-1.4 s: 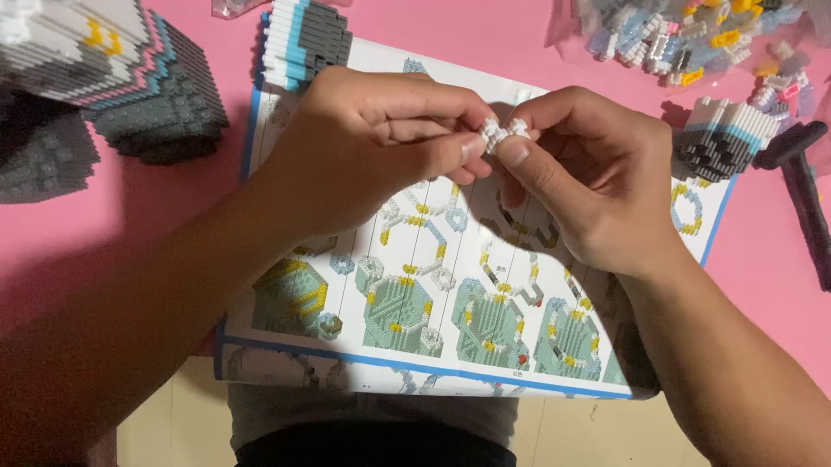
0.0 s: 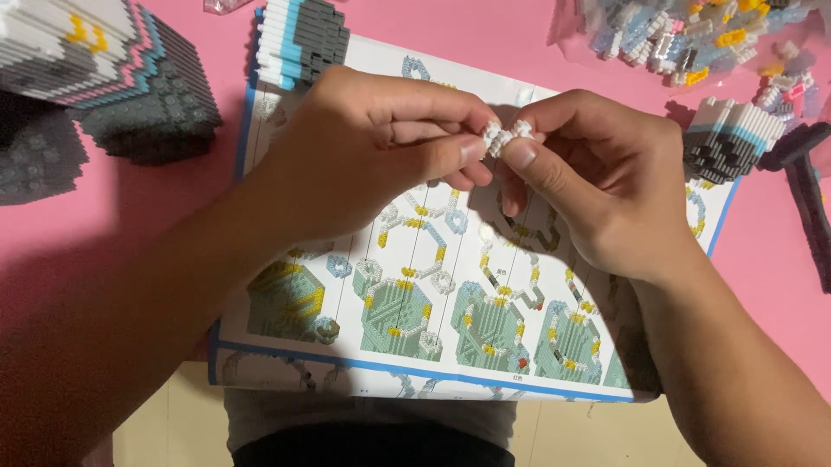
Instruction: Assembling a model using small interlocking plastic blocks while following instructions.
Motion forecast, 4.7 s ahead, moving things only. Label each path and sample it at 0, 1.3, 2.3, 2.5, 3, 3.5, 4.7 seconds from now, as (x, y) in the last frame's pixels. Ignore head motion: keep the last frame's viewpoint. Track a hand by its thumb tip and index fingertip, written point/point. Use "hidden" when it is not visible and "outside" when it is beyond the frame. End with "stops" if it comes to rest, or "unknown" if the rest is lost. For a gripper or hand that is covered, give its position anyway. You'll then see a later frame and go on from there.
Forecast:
white interlocking block assembly: (504, 136) (506, 133) (501, 130) (504, 118) (503, 55) hidden (488, 72)
left hand: (470, 145)/(493, 129) (473, 151)/(492, 132) (468, 146)/(481, 137) (488, 128)/(479, 126) (483, 54)/(479, 59) (512, 58)/(517, 76) (475, 73)/(449, 107)
right hand: (512, 149)/(510, 151) (512, 146)/(517, 147) (500, 147)/(502, 146) (516, 136)/(510, 123) (535, 143)/(534, 177) (527, 60)/(528, 109) (587, 54)/(564, 58)

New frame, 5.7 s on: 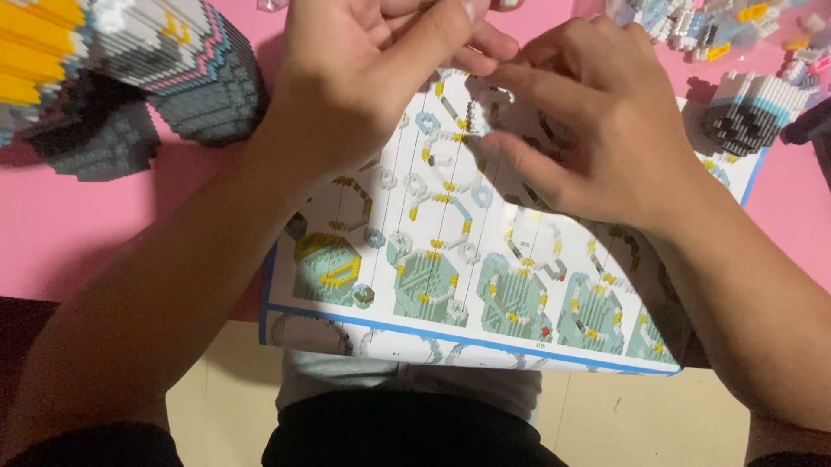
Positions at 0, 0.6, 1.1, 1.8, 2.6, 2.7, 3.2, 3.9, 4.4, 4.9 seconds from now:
white interlocking block assembly: hidden hidden (500, 90) (512, 84) (529, 76) (521, 84) (530, 87) (513, 35) (517, 40) (511, 58)
short white block strip: (475, 117) (448, 156) hidden hidden (550, 79) (544, 79) (558, 79) (578, 44) (557, 62) (549, 68)
right hand: (494, 127)/(488, 81) (458, 161)/(444, 143) (562, 61)/(595, 116) (576, 68)/(570, 80) (539, 90)/(535, 93) (540, 85)/(539, 96) (553, 90)/(551, 93) (595, 50)/(604, 28) (559, 68)/(580, 43) (548, 75)/(575, 58)

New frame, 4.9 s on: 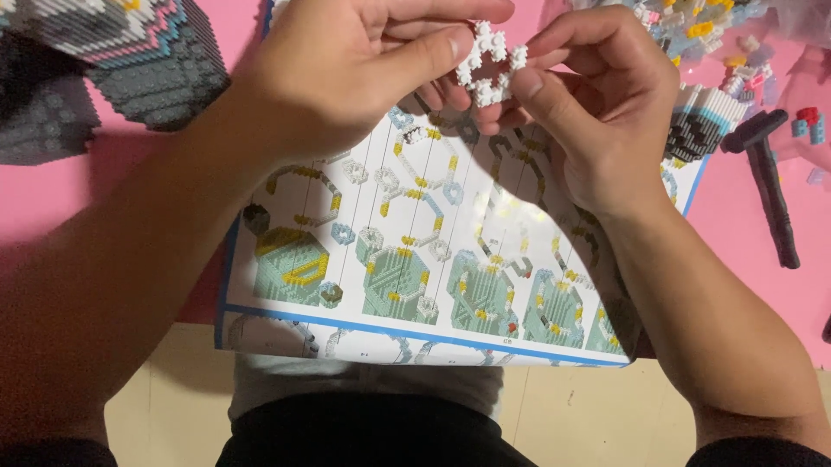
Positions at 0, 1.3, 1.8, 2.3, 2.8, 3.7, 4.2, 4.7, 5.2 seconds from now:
white interlocking block assembly: (478, 52) (476, 67) (472, 72) (474, 73) (484, 73) (483, 44) (474, 51) (475, 57) (472, 58)
short white block strip: (514, 65) (523, 63) (509, 64) (510, 62) (550, 35) (518, 68) (501, 77) (508, 74) (519, 72)
left hand: (467, 42)/(504, 4) (491, 86)/(517, 55) (486, 85)/(478, 97) (486, 82)/(487, 102) (489, 90)/(495, 46) (473, 38)/(456, 87) (478, 51)/(489, 20) (469, 46)/(474, 70) (472, 66)/(496, 45)
right hand: (514, 71)/(539, 56) (514, 71)/(532, 64) (505, 68)/(515, 67) (504, 66)/(519, 69) (555, 39)/(555, 40) (517, 70)/(526, 66) (506, 80)/(514, 69) (508, 75)/(524, 63) (511, 79)/(526, 63)

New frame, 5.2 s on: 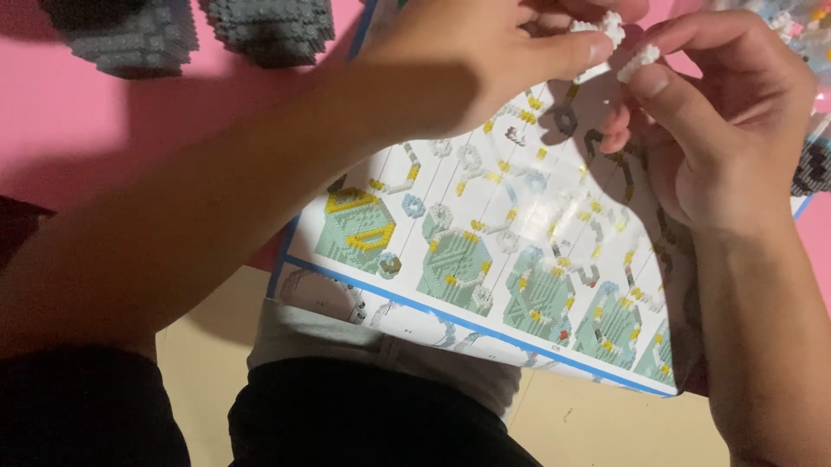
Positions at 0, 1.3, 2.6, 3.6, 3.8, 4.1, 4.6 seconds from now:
white interlocking block assembly: (600, 36) (596, 18) (622, 46) stops
short white block strip: (638, 62) (635, 70) (623, 73) stops
left hand: (602, 43)/(628, 26) (617, 25)/(629, 37) (610, 48)/(639, 22) (615, 49)/(633, 25) (612, 49)/(631, 31) (614, 51)/(629, 38) (619, 48)/(629, 37)
right hand: (626, 69)/(648, 53) (632, 80)/(646, 65) (616, 79)/(629, 78) (615, 78)/(633, 80) (614, 80)/(633, 81) stops

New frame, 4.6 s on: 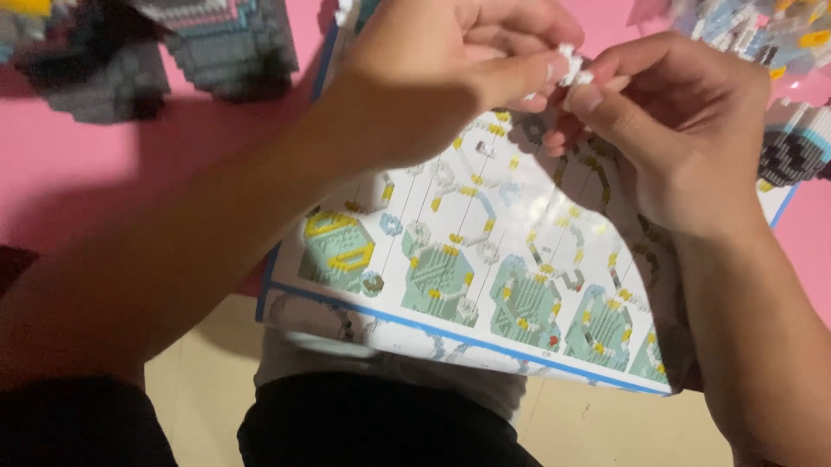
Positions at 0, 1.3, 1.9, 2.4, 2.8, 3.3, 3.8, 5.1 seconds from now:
white interlocking block assembly: (567, 62) (558, 53) (559, 55) (557, 60) (565, 62) (585, 73) (569, 62) (571, 99)
short white block strip: (580, 82) (572, 84) (571, 84) (567, 84) (578, 91) (584, 99) (571, 86) hidden
left hand: (568, 65)/(580, 52) (555, 64)/(565, 44) (558, 64)/(571, 42) (552, 70)/(570, 41) (561, 64)/(585, 53) (576, 88)/(595, 56) (558, 72)/(580, 33) (566, 76)/(550, 125)
right hand: (572, 92)/(590, 92) (570, 97)/(575, 89) (569, 98)/(572, 93) (559, 99)/(567, 94) (565, 100)/(586, 97) (572, 110)/(597, 112) (559, 99)/(582, 95) (621, 73)/(646, 133)

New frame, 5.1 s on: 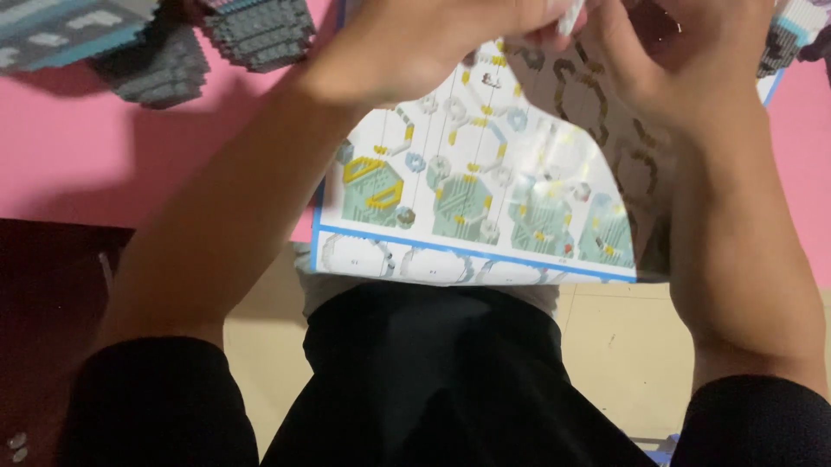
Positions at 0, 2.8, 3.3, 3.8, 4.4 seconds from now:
tiny white block: (491, 80) (491, 80) (511, 45) outside outside
left hand: outside/(554, 43) outside unknown
right hand: outside/(642, 43) (562, 43)/(534, 24) (521, 44)/(527, 42) outside outside

